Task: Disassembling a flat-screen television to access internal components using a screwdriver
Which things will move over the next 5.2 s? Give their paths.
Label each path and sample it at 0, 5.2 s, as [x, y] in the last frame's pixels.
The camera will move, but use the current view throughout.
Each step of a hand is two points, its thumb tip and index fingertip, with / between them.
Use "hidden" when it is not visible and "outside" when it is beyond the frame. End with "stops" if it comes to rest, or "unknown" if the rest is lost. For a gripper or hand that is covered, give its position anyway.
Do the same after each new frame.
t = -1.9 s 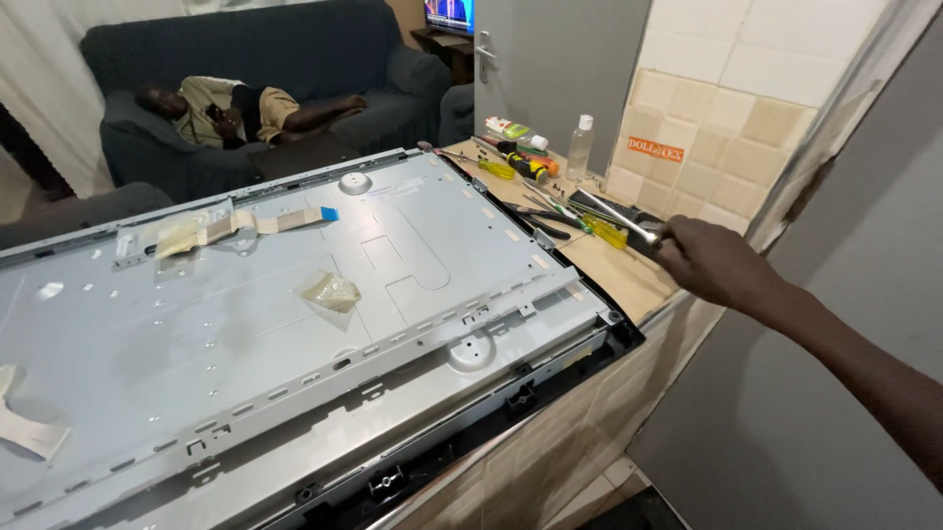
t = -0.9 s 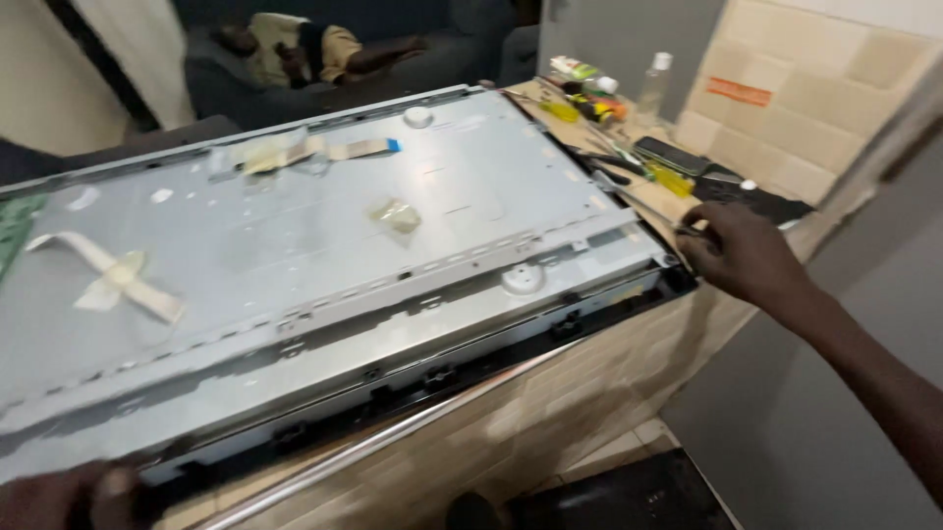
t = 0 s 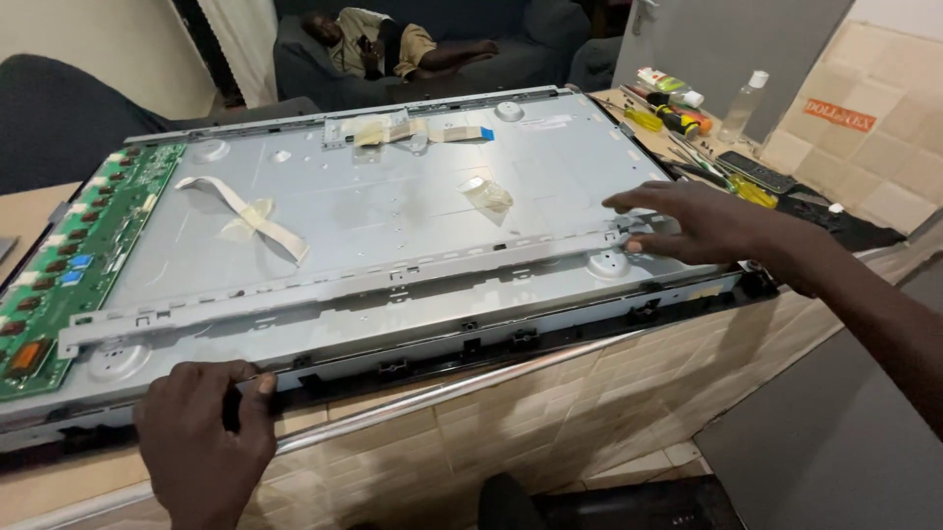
long slotted metal rail: [361, 283] [403, 324]
right hand: [636, 246]/[606, 206] [739, 258]/[730, 242]

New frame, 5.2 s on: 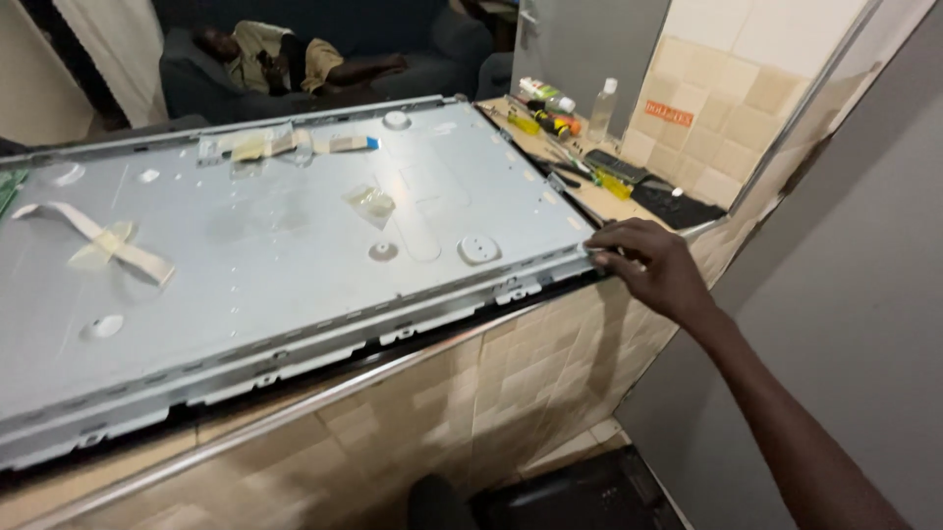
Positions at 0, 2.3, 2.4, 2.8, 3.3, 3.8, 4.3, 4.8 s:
long slotted metal rail: [302, 340] [351, 318] [351, 318] [351, 318] [309, 335] stops
small dark screw: hidden hidden hidden [628, 339] [605, 355] [559, 286] [550, 282] [548, 281]
right hand: [598, 246]/[590, 234] [689, 156]/[689, 140] [694, 214]/[690, 214] [632, 346]/[631, 344] [607, 364]/[608, 360] [561, 293]/[573, 281] [543, 285]/[555, 276] [541, 284]/[555, 278]

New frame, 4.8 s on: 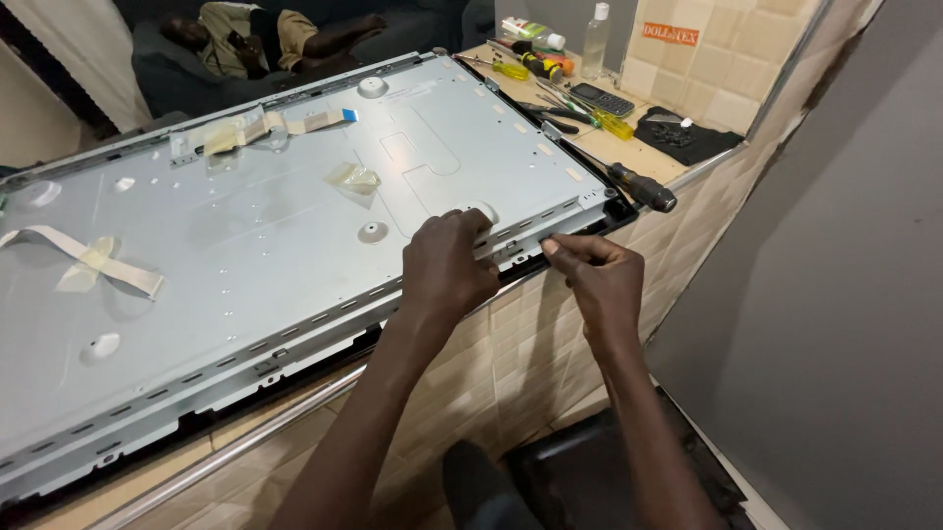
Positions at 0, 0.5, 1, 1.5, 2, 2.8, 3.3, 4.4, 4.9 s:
black-handled screwdriver: [616, 172] [616, 172] [616, 172] [616, 172] [616, 172] [662, 180] [638, 344] stops
right hand: [538, 245]/[553, 236] [550, 246]/[561, 240] [556, 245]/[558, 248] [552, 252]/[549, 244] [561, 257]/[553, 241] [692, 197]/[693, 220] [665, 382]/[654, 359] stops

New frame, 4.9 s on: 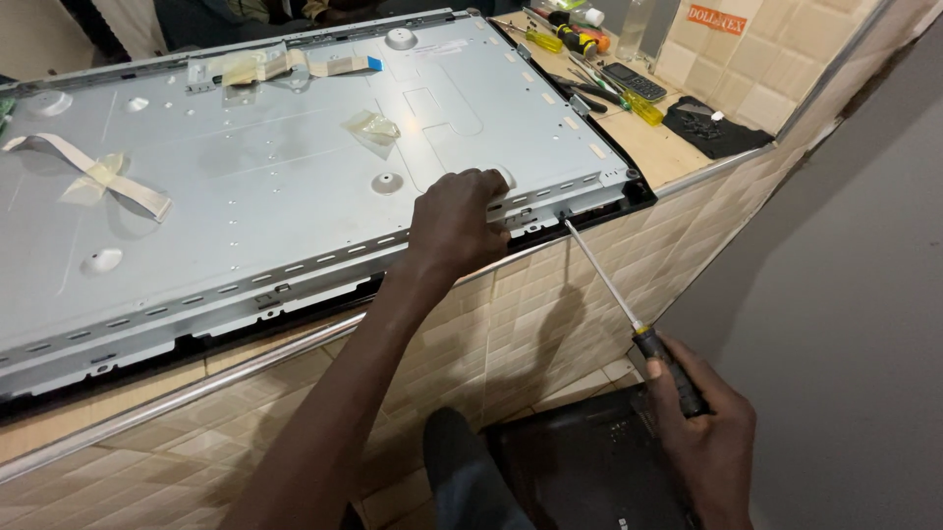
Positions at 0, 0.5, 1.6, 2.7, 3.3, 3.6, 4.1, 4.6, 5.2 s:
left hand: [493, 236]/[495, 210] [491, 234]/[495, 209] [489, 236]/[490, 219] [480, 238]/[484, 221] [485, 235]/[487, 216] [492, 236]/[507, 191] stops
right hand: [657, 365]/[655, 341] [655, 363]/[663, 330] [643, 372]/[662, 352] [639, 352]/[631, 366] [648, 327]/[609, 340] [626, 362]/[659, 320] [622, 379]/[645, 307] [644, 373]/[659, 330] [641, 364]/[662, 349]

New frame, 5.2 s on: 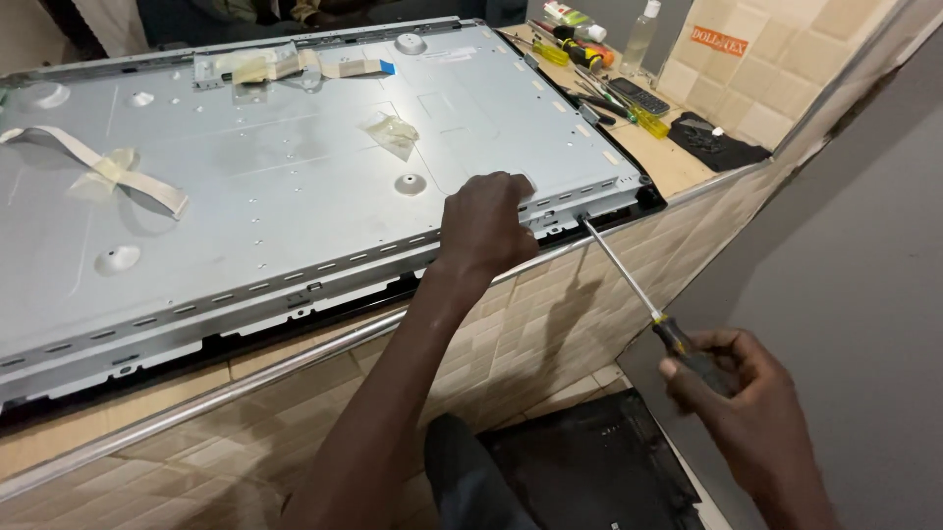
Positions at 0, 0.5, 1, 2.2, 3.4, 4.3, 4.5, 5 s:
long slotted metal rail: [333, 265] [332, 266] [332, 266] [334, 266] [336, 261] [335, 265] [339, 263] [292, 276]
left hand: [514, 239]/[531, 194] [512, 240]/[527, 200] [513, 241]/[523, 213] [513, 236]/[531, 194] [511, 236]/[530, 191] [509, 233]/[512, 186] [528, 237]/[529, 192] [443, 265]/[422, 221]
right hand: [666, 364]/[683, 349] [675, 362]/[690, 334] [701, 338]/[675, 345] [664, 363]/[692, 321] [704, 312]/[641, 339] [689, 335]/[662, 345] [692, 329]/[648, 336] [683, 320]/[669, 343]

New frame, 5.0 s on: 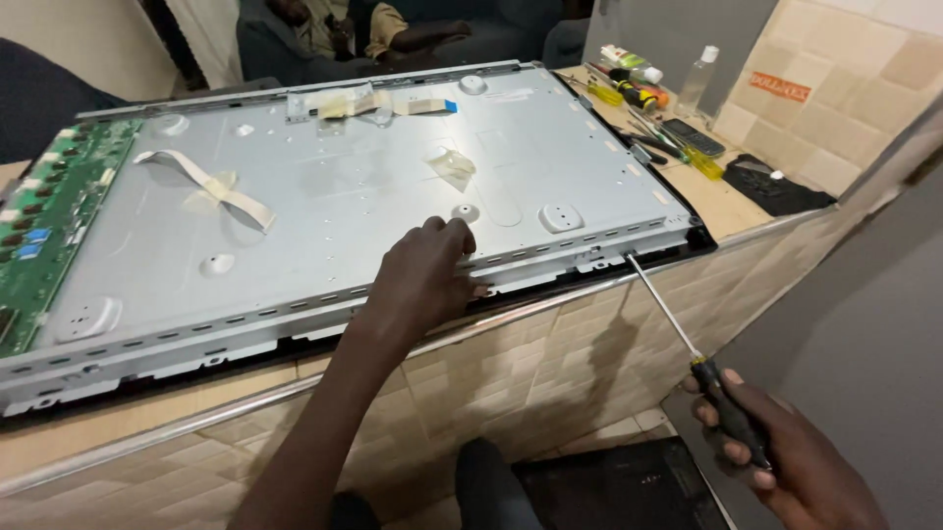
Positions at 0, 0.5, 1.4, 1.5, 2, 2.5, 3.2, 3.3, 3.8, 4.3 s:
long slotted metal rail: [346, 294] [339, 299] [348, 298] [351, 296] [364, 292] [359, 296] [361, 299] stops
right hand: [721, 370]/[706, 393] [718, 383]/[684, 389] [709, 397]/[721, 375] [708, 386]/[684, 383] [728, 384]/[703, 387] [736, 379]/[712, 403] [744, 360]/[665, 377] [707, 391]/[689, 366] [745, 360]/[676, 382] [728, 375]/[690, 379]

